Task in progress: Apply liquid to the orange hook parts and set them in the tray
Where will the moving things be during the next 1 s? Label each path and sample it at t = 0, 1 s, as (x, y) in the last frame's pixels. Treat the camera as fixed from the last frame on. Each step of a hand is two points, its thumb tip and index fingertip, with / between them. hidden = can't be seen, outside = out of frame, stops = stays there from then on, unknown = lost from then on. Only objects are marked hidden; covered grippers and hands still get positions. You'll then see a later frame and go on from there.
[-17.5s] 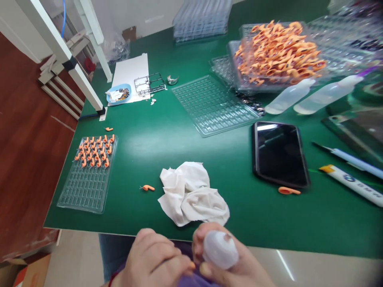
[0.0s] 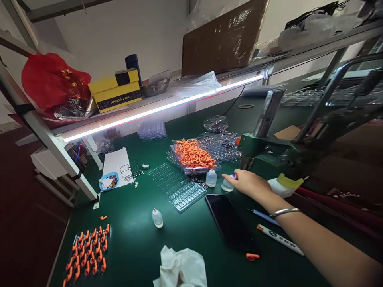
right hand: (227, 180)/(232, 178) (165, 214)/(164, 209)

